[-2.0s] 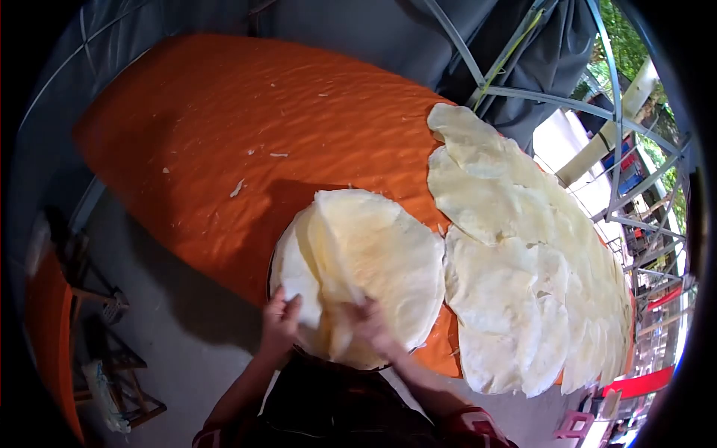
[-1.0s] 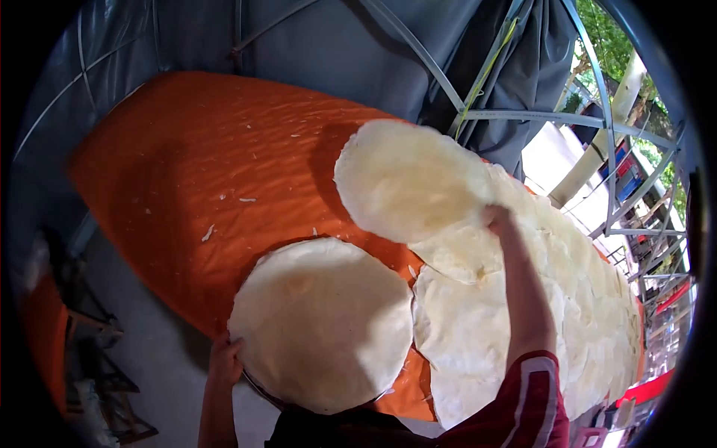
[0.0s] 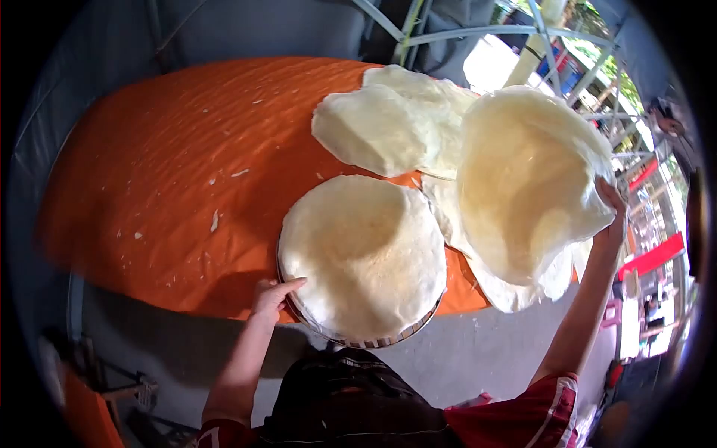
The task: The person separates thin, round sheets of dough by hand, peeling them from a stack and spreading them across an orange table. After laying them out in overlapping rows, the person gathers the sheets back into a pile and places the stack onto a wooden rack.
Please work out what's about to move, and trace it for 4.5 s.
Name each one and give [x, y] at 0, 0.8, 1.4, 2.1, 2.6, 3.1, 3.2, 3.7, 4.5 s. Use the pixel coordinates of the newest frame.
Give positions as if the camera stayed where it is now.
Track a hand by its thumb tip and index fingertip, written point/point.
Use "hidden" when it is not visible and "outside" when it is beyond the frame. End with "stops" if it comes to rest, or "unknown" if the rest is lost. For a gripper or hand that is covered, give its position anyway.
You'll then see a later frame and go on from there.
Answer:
stack of round dough sheets: [362, 258] [218, 272] [211, 275] [200, 274] [205, 277] [184, 267] [181, 268] [175, 272] [175, 273]
round woven bamboo tray: [361, 267] [220, 277] [211, 283] [196, 288] [207, 288] [190, 278] [180, 282] [174, 288] [174, 288]
thin round dough sheet: [530, 185] [470, 253] stops
thin round dough sheet: hidden hidden hidden [202, 278] [258, 215] [326, 221] [300, 228] stops
left hand: [301, 284]/[287, 283] [158, 311]/[155, 304] [149, 313]/[151, 297] [173, 314]/[154, 280] [145, 305]/[145, 291] [145, 300]/[134, 259] [156, 303]/[142, 259] [154, 307]/[140, 270] [160, 309]/[144, 275]
right hand: [600, 188]/[591, 178] [478, 271]/[479, 260] [188, 328]/[196, 277] [195, 308]/[196, 284] [341, 191]/[331, 188] [296, 225]/[310, 196] [191, 291]/[203, 232] [161, 286]/[163, 274] [147, 278]/[167, 252]

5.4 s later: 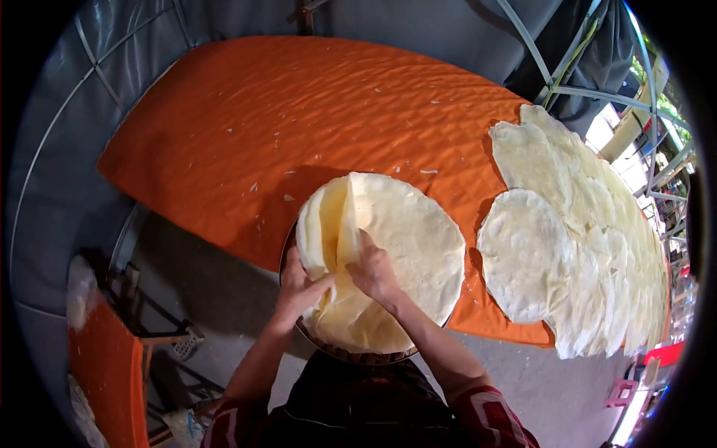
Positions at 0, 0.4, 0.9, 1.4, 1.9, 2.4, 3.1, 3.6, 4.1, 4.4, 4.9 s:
stack of round dough sheets: [381, 263] [362, 260] [378, 262] [400, 253] [382, 256] [361, 263] [381, 263] [405, 240] [379, 259] [355, 264] [367, 257]
round woven bamboo tray: [369, 274] [365, 271] [376, 273] [386, 265] [365, 272] [364, 273] [377, 268] [381, 252] [370, 265] [358, 270] [377, 268]
thin round dough sheet: [398, 260] [477, 255] [556, 154] [486, 168] stops
thin round dough sheet: hidden hidden hidden hidden [395, 256] [428, 258] [525, 79] [499, 108] stops
thin round dough sheet: hidden hidden hidden hidden hidden hidden hidden hidden [390, 239] [482, 224] [526, 51]
left hand: [327, 275]/[308, 244] [292, 279]/[298, 258] [292, 276]/[296, 257] [349, 284]/[333, 233] [332, 285]/[316, 239] [300, 269]/[301, 251] [303, 270]/[294, 247] [373, 286]/[353, 241] [326, 269]/[312, 244] [293, 271]/[293, 249] [295, 274]/[285, 251]
right hand: [352, 265]/[359, 233] [524, 268]/[523, 254] [617, 109]/[610, 103] [432, 252]/[453, 198] [343, 273]/[360, 229] [468, 269]/[459, 259] [576, 106]/[573, 104] [378, 268]/[378, 209] [370, 275]/[365, 256] [541, 204]/[533, 204] [575, 60]/[572, 56]

